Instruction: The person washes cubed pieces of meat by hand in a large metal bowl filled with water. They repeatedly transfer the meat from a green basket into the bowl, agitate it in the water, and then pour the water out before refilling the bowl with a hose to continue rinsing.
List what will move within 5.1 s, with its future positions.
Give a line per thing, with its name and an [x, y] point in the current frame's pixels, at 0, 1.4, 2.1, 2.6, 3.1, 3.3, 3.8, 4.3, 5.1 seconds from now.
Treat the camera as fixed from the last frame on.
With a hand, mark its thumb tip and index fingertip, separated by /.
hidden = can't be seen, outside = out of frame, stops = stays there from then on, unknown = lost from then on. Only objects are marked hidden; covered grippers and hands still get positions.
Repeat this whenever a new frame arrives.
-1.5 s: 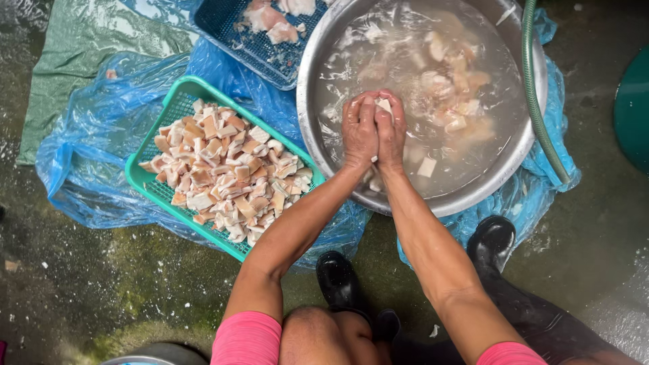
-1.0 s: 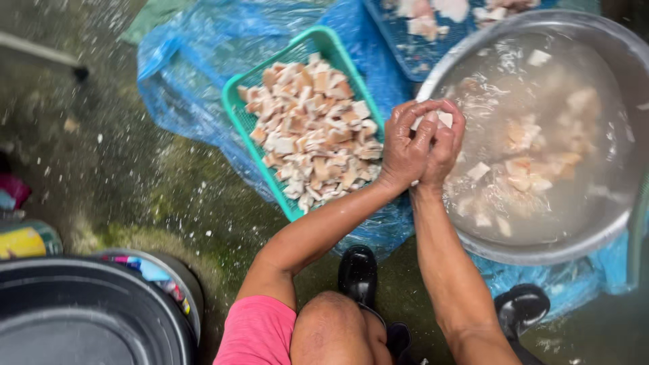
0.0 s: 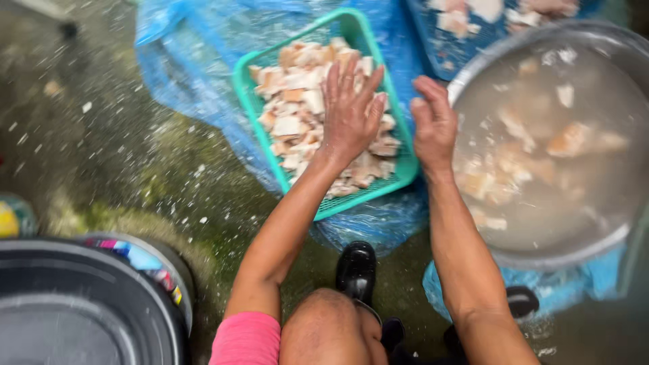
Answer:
handful of cubed meat: hidden [533, 150] [524, 162] [517, 192] [527, 146] [546, 145] [539, 118] [548, 107] [426, 119]
left hand: [382, 97]/[380, 65] [529, 159]/[530, 127] [532, 158]/[533, 143] [505, 167]/[493, 134] [542, 146]/[528, 143] [522, 124]/[525, 106] [528, 77]/[503, 65] [555, 108]/[553, 96] [411, 148]/[413, 118]
right hand: [416, 104]/[417, 86] [543, 152]/[548, 140] [541, 158]/[534, 155] [585, 199]/[609, 189] [536, 147]/[534, 143] [589, 156]/[598, 142] [647, 133]/[636, 109] [567, 126]/[571, 107] [439, 153]/[453, 122]

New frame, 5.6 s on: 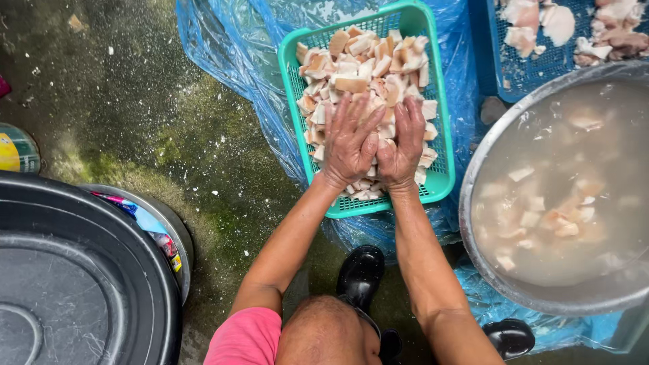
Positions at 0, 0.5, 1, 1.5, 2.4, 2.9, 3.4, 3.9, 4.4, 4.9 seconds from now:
handful of cubed meat: hidden hidden hidden [535, 209] [548, 209] [581, 223] [553, 225] [577, 205] [515, 158] [355, 116]
left hand: [378, 137]/[381, 108] [376, 146]/[384, 119] [509, 225]/[561, 205] [524, 217]/[535, 202] [525, 215]/[553, 174] [558, 209]/[541, 184] [559, 235]/[529, 208] [563, 211]/[558, 200] [481, 178]/[493, 156] [355, 148]/[362, 124]
right hand: [381, 144]/[399, 106] [382, 147]/[395, 119] [550, 209]/[604, 192] [553, 216]/[556, 206] [549, 208]/[554, 195] [586, 226]/[592, 218] [566, 228]/[559, 221] [587, 213]/[570, 206] [500, 179]/[518, 143] [361, 147]/[366, 118]

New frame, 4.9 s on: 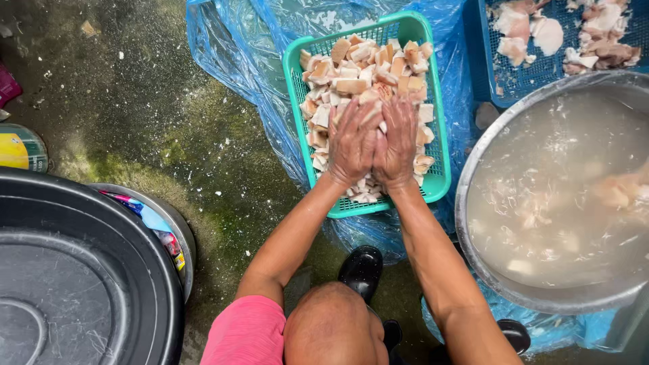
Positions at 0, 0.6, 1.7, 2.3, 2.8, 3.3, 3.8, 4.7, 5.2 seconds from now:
handful of cubed meat: hidden hidden hidden [563, 194] [574, 186] [564, 194] [565, 194] [569, 196] [558, 205]
left hand: [373, 132]/[381, 112] [378, 160]/[378, 132] [543, 180]/[582, 141] [565, 216]/[562, 165] [555, 214]/[571, 164] [540, 171]/[544, 159] [568, 187]/[555, 172] [549, 207]/[567, 180] [563, 202]/[556, 193]
right hand: [379, 131]/[386, 105] [397, 151]/[396, 124] [621, 181]/outside [590, 190]/[590, 172] [571, 195]/[587, 181] [568, 205]/[581, 191] [551, 209]/[558, 194] [572, 192]/[571, 183] [567, 203]/[554, 194]

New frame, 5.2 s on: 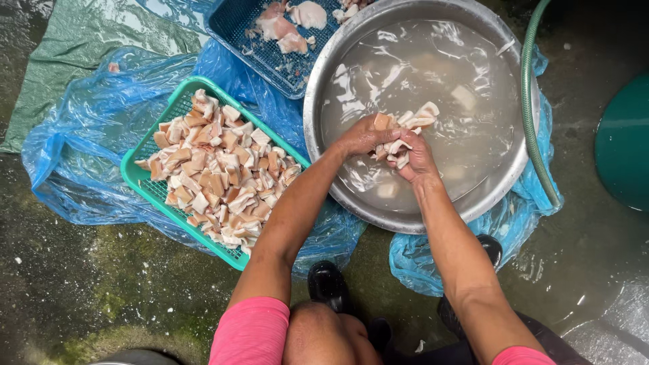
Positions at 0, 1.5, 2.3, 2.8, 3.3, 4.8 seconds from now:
handful of cubed meat: [401, 134] [396, 143] [389, 133] [384, 139] [384, 142] [391, 188]
left hand: [397, 132]/[396, 125] [394, 126]/[393, 126] [393, 124]/[392, 125] [381, 115]/[396, 126] [386, 130]/[392, 131] [395, 160]/[391, 165]
right hand: [403, 129]/[394, 127] [402, 145]/[401, 131] [387, 143]/[395, 121] [387, 154]/[390, 121] [391, 152]/[392, 129] [400, 163]/[387, 168]

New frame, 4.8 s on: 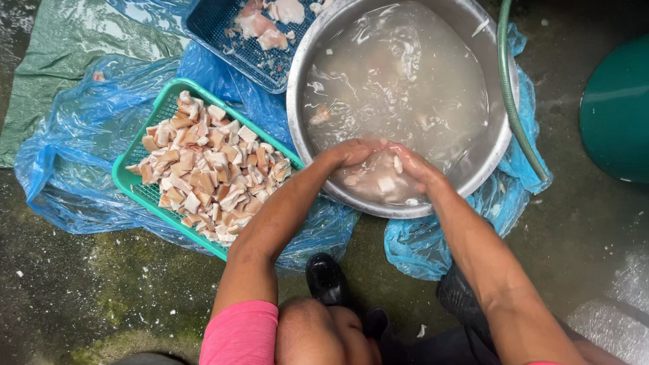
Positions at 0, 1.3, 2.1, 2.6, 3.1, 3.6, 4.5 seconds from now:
handful of cubed meat: [383, 170] [192, 155] [188, 178] hidden hidden hidden hidden
left hand: [385, 141]/[383, 149] [171, 158]/[166, 138] [206, 199]/[175, 186] [331, 114]/[326, 79] [368, 69]/[359, 56] [365, 126]/[358, 131] [362, 155]/[361, 157]
right hand: [391, 145]/[380, 152] [199, 151]/[196, 125] [208, 200]/[195, 171] [455, 69]/[471, 57] [409, 50]/[414, 44] [386, 142]/[389, 141] [369, 136]/[344, 145]

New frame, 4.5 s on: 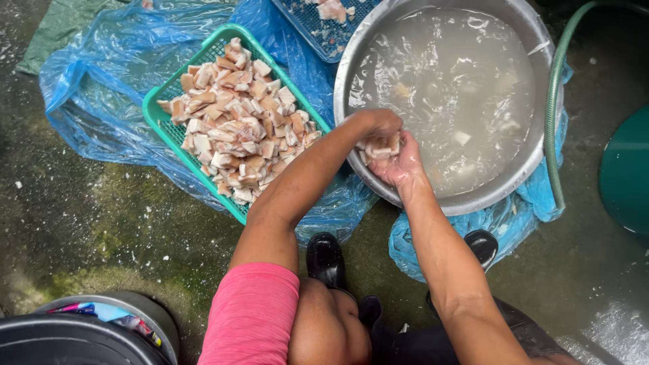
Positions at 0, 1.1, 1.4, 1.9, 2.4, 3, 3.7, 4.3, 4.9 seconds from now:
handful of cubed meat: [382, 147] [230, 117] hidden hidden hidden hidden hidden hidden hidden
handful of cubed meat: hidden hidden hidden hidden hidden hidden hidden [372, 127] [279, 102]
left hand: [391, 147]/[389, 149] [227, 115]/[226, 104] [271, 100]/[267, 92] [365, 88]/[358, 72] [460, 62]/[462, 39] [431, 123]/[419, 123] [408, 146]/[405, 152] [370, 113]/[369, 117] [269, 103]/[269, 104]
right hand: [403, 131]/[377, 134] [235, 118]/[233, 100] [282, 101]/[278, 94] [496, 122]/[500, 112] [477, 74]/[494, 58] [455, 133]/[452, 137] [418, 144]/[412, 146] [375, 112]/[371, 108] [295, 121]/[294, 102]

